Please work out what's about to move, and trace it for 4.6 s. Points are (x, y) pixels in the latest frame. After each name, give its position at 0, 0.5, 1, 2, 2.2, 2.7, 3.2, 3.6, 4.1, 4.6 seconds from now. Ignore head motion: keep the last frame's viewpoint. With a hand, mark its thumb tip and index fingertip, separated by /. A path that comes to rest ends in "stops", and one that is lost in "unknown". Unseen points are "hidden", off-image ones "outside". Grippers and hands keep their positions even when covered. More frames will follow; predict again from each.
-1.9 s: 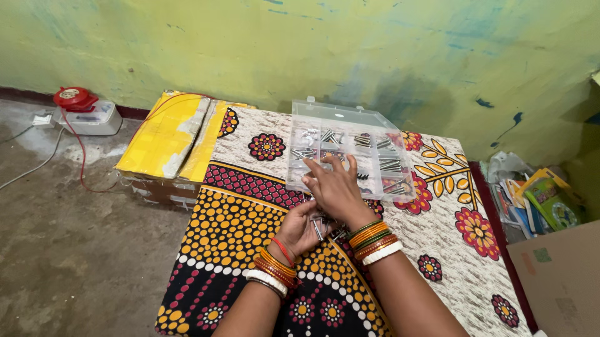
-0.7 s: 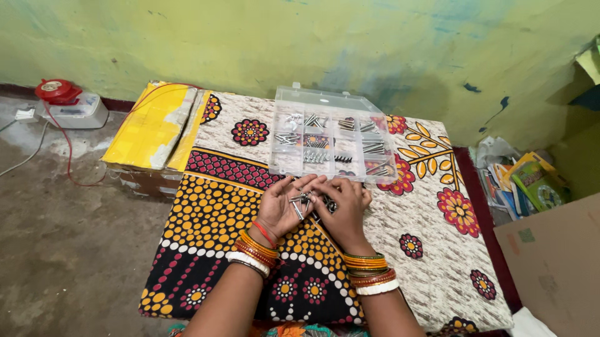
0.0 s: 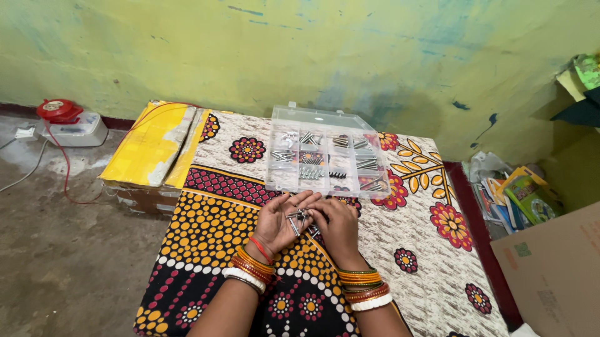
small silver screw: hidden (324, 194) (321, 152) hidden hidden hidden hidden hidden hidden hidden
small silver screw: hidden hidden hidden hidden hidden hidden (304, 210) (298, 161) hidden hidden
left hand: (287, 193)/(314, 191) (288, 193)/(315, 192) (290, 195)/(317, 192) (283, 188)/(312, 189) (279, 188)/(310, 190) (273, 188)/(310, 193) stops
right hand: (311, 211)/(313, 207) (331, 198)/(326, 190) (322, 152)/(326, 151) (315, 209)/(311, 204) (309, 214)/(305, 209) (298, 219)/(296, 210) (314, 204)/(313, 200) (300, 162)/(301, 160) (307, 181)/(303, 176) (322, 200)/(325, 190)

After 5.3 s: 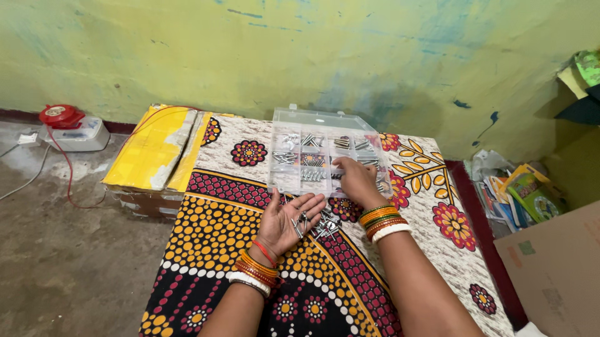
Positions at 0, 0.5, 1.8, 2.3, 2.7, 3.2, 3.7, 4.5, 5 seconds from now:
right hand: (348, 177)/(335, 164) (352, 172)/(339, 157) (353, 167)/(343, 161) (337, 165)/(335, 159) (337, 164)/(337, 163) (322, 149)/(321, 146) (339, 165)/(340, 165) (334, 152)/(333, 152) (345, 164)/(345, 167)

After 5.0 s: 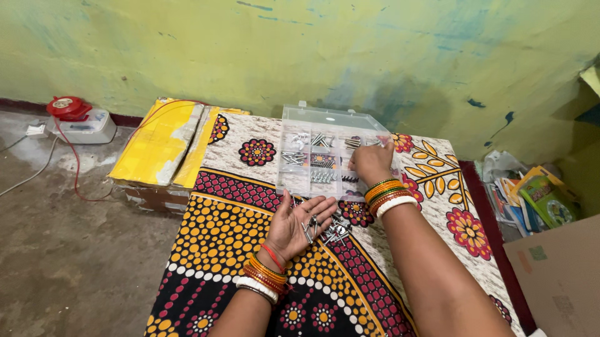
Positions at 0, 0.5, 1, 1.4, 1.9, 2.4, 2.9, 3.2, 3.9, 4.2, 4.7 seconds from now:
right hand: (354, 165)/(355, 167) (363, 170)/(361, 170) (362, 174)/(359, 171) (354, 177)/(352, 173) (348, 166)/(345, 168) (342, 172)/(342, 170) (351, 168)/(351, 164) (346, 145)/(342, 140) (327, 219)/(325, 214) (324, 227)/(322, 216) (329, 220)/(328, 216)

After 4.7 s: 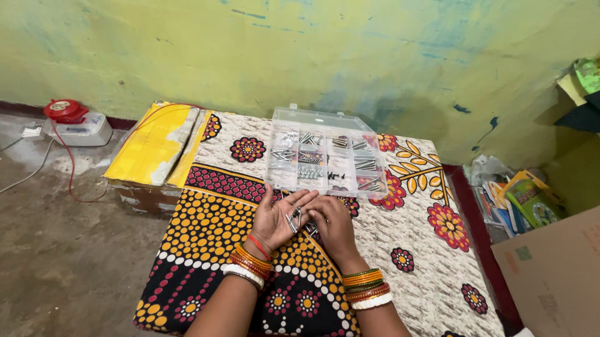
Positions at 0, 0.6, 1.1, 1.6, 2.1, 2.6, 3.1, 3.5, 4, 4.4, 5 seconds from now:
small black screw: hidden (324, 195) (342, 177) (339, 178) hidden hidden hidden hidden hidden hidden hidden
right hand: (312, 212)/(311, 208) (333, 201)/(328, 194) (347, 178)/(344, 174) (340, 178)/(340, 172) (330, 179)/(333, 175) (346, 177)/(340, 174) (337, 183)/(340, 181) (343, 181)/(341, 184) (341, 175)/(340, 173) (335, 179)/(334, 180) (352, 175)/(350, 174)

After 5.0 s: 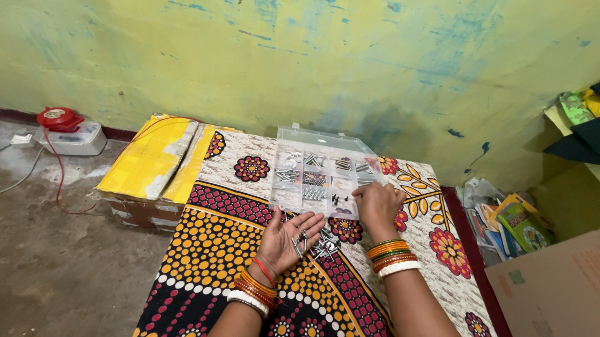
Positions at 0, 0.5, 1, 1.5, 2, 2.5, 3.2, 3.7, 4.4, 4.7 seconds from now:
long silver screw: hidden hidden hidden hidden hidden (304, 247) (325, 201) (294, 174) hidden hidden
right hand: (357, 197)/(355, 195) (346, 198)/(350, 198) (347, 200)/(347, 200) (328, 225)/(326, 216) (305, 248)/(310, 235) (307, 253)/(310, 250) (328, 203)/(327, 202) (302, 175)/(299, 172) (311, 240)/(313, 232) (306, 246)/(312, 240)

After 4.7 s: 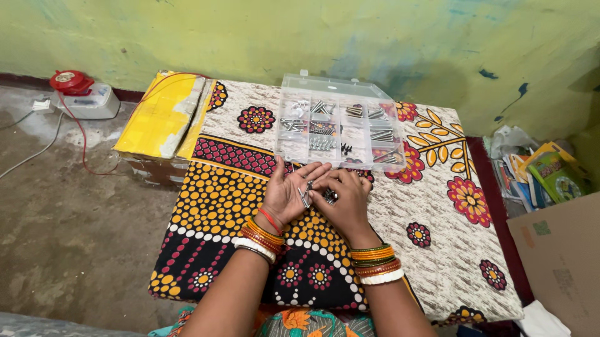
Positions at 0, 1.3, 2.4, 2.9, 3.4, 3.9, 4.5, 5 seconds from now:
right hand: (310, 196)/(316, 190) (324, 187)/(326, 181) (352, 156)/(354, 155) (359, 155)/(353, 154) (358, 155)/(351, 154) (358, 154)/(349, 151) (359, 154)/(352, 154) (351, 162)/(349, 158)

